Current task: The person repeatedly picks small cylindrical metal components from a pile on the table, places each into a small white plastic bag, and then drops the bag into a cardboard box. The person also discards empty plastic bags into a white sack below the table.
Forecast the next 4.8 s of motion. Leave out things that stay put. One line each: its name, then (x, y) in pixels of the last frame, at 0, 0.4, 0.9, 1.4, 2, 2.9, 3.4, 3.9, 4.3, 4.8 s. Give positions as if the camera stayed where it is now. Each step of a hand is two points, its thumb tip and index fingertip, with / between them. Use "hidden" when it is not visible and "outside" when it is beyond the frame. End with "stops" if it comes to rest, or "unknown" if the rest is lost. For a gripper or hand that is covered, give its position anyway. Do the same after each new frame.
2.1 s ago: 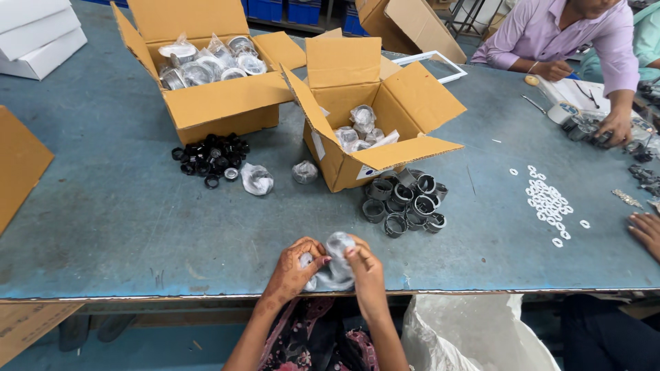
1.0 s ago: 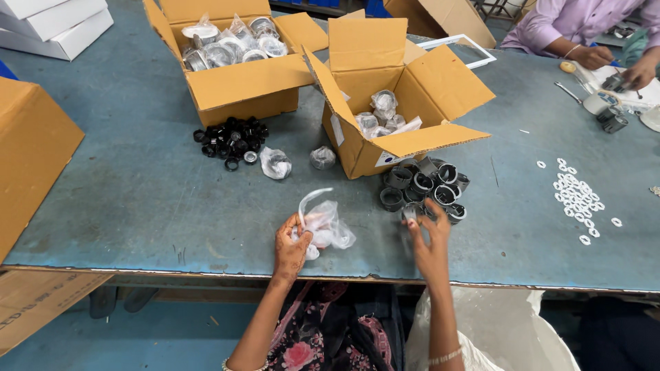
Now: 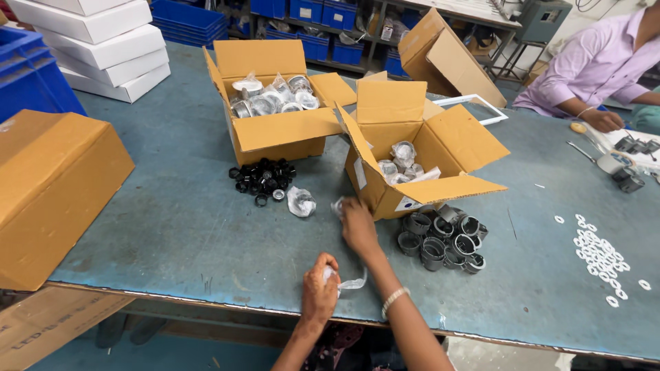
white plastic bag: (334, 278) (332, 279) (331, 281) (325, 276) (344, 290) (345, 288) (346, 285) (352, 288) (341, 285) (343, 285)
grey metal cylinder: (342, 208) (345, 266) (353, 275) (347, 279) (363, 292) (372, 299) (375, 294) (373, 300) (366, 289) (368, 284)
white plastic bag: (339, 208) (343, 265) (352, 274) (354, 292) (363, 303) (372, 315) (378, 315) (370, 318) (374, 299) (369, 302)
left hand: (331, 272)/(336, 265) (348, 267)/(342, 261) (347, 273)/(344, 273) (346, 272)/(342, 267) (368, 288)/(353, 283) (370, 291)/(364, 280) (369, 284)/(362, 274) (372, 294)/(365, 274) (355, 289)/(352, 270) (363, 285)/(360, 262)
right hand: (343, 218)/(341, 206) (348, 288)/(348, 277) (370, 277)/(370, 272) (376, 288)/(362, 284) (374, 287)/(374, 295) (384, 293)/(386, 289) (387, 286)/(387, 287) (384, 289)/(384, 288) (401, 282)/(399, 282) (379, 290)/(378, 276)

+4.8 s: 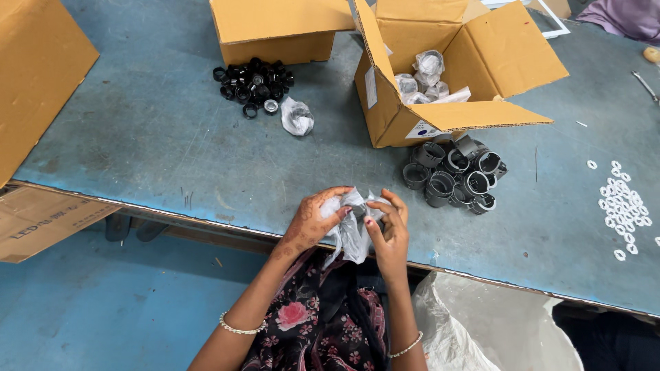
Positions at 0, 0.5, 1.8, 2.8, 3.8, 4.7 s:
white plastic bag: (330, 209) (328, 207) (318, 199) (401, 254) hidden hidden
grey metal cylinder: (357, 211) (357, 212) (451, 174) (436, 159) stops
white plastic bag: (355, 229) (352, 228) (346, 214) (404, 257) hidden hidden
grey metal cylinder: (299, 120) (299, 120) (299, 120) (299, 120) (301, 123) (349, 278)
white plastic bag: (297, 117) (297, 117) (297, 117) (297, 117) (304, 125) (345, 273)
left hand: (350, 211)/(351, 187) (346, 208)/(346, 194) (327, 183)/(322, 196) (388, 257)/(414, 269) (311, 141)/(307, 121) (324, 233)/(331, 239)
right hand: (367, 219)/(369, 204) (368, 215)/(368, 213) (458, 182)/(460, 180) (403, 241)/(397, 248) (448, 296)/(459, 279) (358, 285)/(356, 276)

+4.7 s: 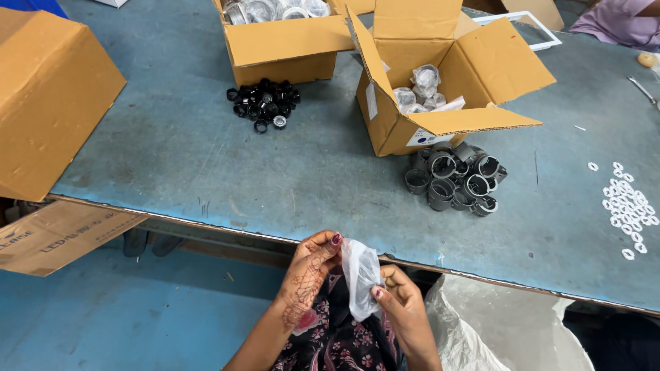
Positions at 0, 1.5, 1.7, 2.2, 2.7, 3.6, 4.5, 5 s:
grey metal cylinder: (365, 280) (360, 299) (356, 299) (365, 289) (349, 290) (365, 280) (375, 281) (371, 283)
white plastic bag: (361, 276) (361, 293) (356, 294) (366, 286) (349, 285) (368, 273) (379, 275) (378, 279)
left hand: (339, 238)/(345, 245) (359, 281)/(364, 273) (351, 268)/(355, 265) (361, 274)/(363, 262) (342, 261)/(342, 258) (364, 268)/(361, 264) (361, 284)/(358, 269) (354, 284)/(355, 270)
right hand: (374, 288)/(371, 280) (376, 289)/(379, 286) (379, 293)/(382, 289) (392, 286)/(390, 286) (372, 296)/(379, 302) (365, 293)/(369, 279) (402, 278)/(388, 262) (401, 293)/(384, 271)

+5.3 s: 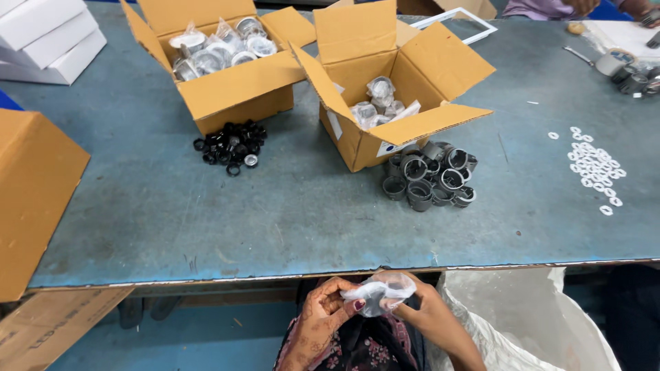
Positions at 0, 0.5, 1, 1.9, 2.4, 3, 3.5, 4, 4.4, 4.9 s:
grey metal cylinder: (373, 298) (443, 181) (447, 174) stops
white plastic bag: (378, 293) (328, 236) (317, 248) (330, 260) (328, 252) hidden hidden (319, 241) (319, 255) (306, 255)
metal cylinder in white plastic bag: hidden hidden hidden hidden hidden hidden hidden hidden (352, 64) (326, 201)
metal cylinder in white plastic bag: hidden hidden hidden hidden (352, 99) (353, 109) (355, 115) (348, 92) (350, 47) (320, 178)
metal cylinder in white plastic bag: hidden hidden hidden hidden hidden hidden hidden hidden (339, 84) (317, 209)
left hand: (359, 305)/(358, 294) (314, 222)/(307, 231) (309, 237)/(311, 226) (329, 253)/(329, 251) (329, 249)/(330, 246) (331, 250)/(333, 246) (331, 252)/(333, 246) (319, 243)/(320, 235) (312, 239)/(313, 232) (293, 237)/(288, 227)
right hand: (385, 303)/(378, 281) (447, 176)/(452, 174) (421, 83)/(421, 79) (364, 136)/(345, 112) (355, 123)/(346, 86) (361, 137)/(346, 109) (363, 141)/(345, 116) (347, 100)/(338, 83) (356, 88)/(343, 47) (329, 215)/(304, 191)

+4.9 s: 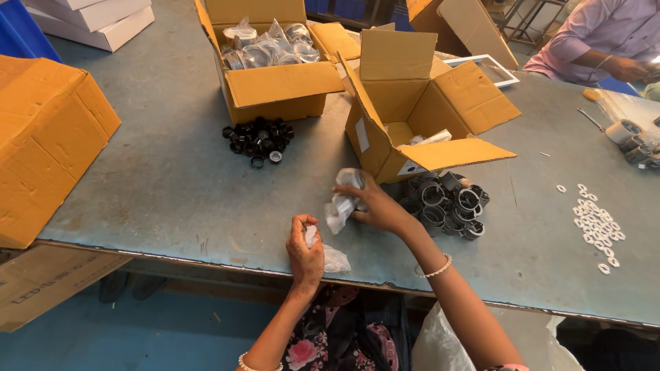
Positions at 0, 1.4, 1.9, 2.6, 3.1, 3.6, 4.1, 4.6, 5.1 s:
white plastic bag: (326, 251) (340, 263) (340, 261) (338, 259) (339, 255) (340, 251) (341, 247) (338, 270) (347, 314)
metal cylinder in white plastic bag: (353, 204) (359, 235) (355, 229) (351, 231) (354, 224) (353, 218) (352, 212) (357, 240) (380, 295)
small black ring: hidden (361, 232) (380, 217) (298, 134) outside hidden hidden hidden hidden
left hand: (316, 232)/(314, 222) (350, 239)/(345, 234) (343, 234)/(340, 227) (345, 232)/(337, 228) (347, 217)/(341, 215) (343, 201)/(339, 200) (343, 221)/(338, 216) (339, 232)/(337, 240) (378, 287)/(376, 264)
right hand: (353, 218)/(334, 191) (373, 234)/(374, 232) (382, 224)/(378, 215) (294, 136)/(301, 136) outside (432, 39)/(432, 37) (360, 201)/(362, 189) (373, 234)/(374, 234) (392, 285)/(391, 273)

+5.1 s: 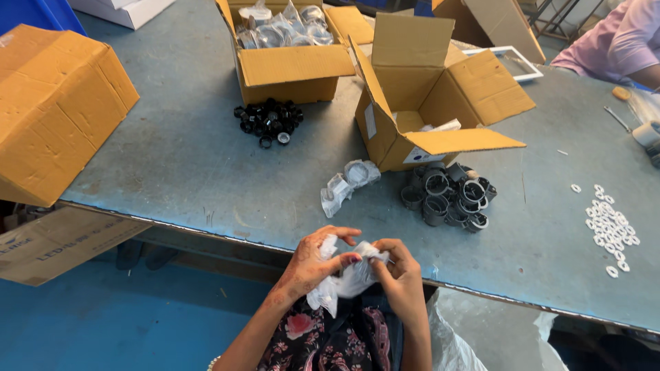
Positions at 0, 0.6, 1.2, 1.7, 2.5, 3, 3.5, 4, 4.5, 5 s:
white plastic bag: (324, 283) (329, 311) (325, 311) (340, 309) (340, 277) (343, 242) (359, 228) (364, 227) (365, 225) (362, 235)
metal cylinder in white plastic bag: (359, 270) (368, 318) (377, 309) (362, 290) (362, 272) (362, 248) (372, 207) (375, 205) stops
left hand: (356, 261)/(356, 240) (364, 275)/(357, 278) (359, 270)/(357, 275) (365, 274)/(363, 273) (362, 252)/(359, 251) (369, 230)/(365, 229) (379, 207)/(368, 203) (375, 202)/(368, 195) (376, 201)/(366, 180) (374, 208)/(369, 199)
right hand: (373, 263)/(373, 251) (386, 302)/(391, 290) (388, 294)/(384, 277) (373, 289)/(379, 281) (373, 262)/(377, 254) (383, 235)/(383, 231) (382, 203)/(384, 201) (379, 207)/(381, 207) (384, 207)/(386, 213) (383, 209)/(383, 214)

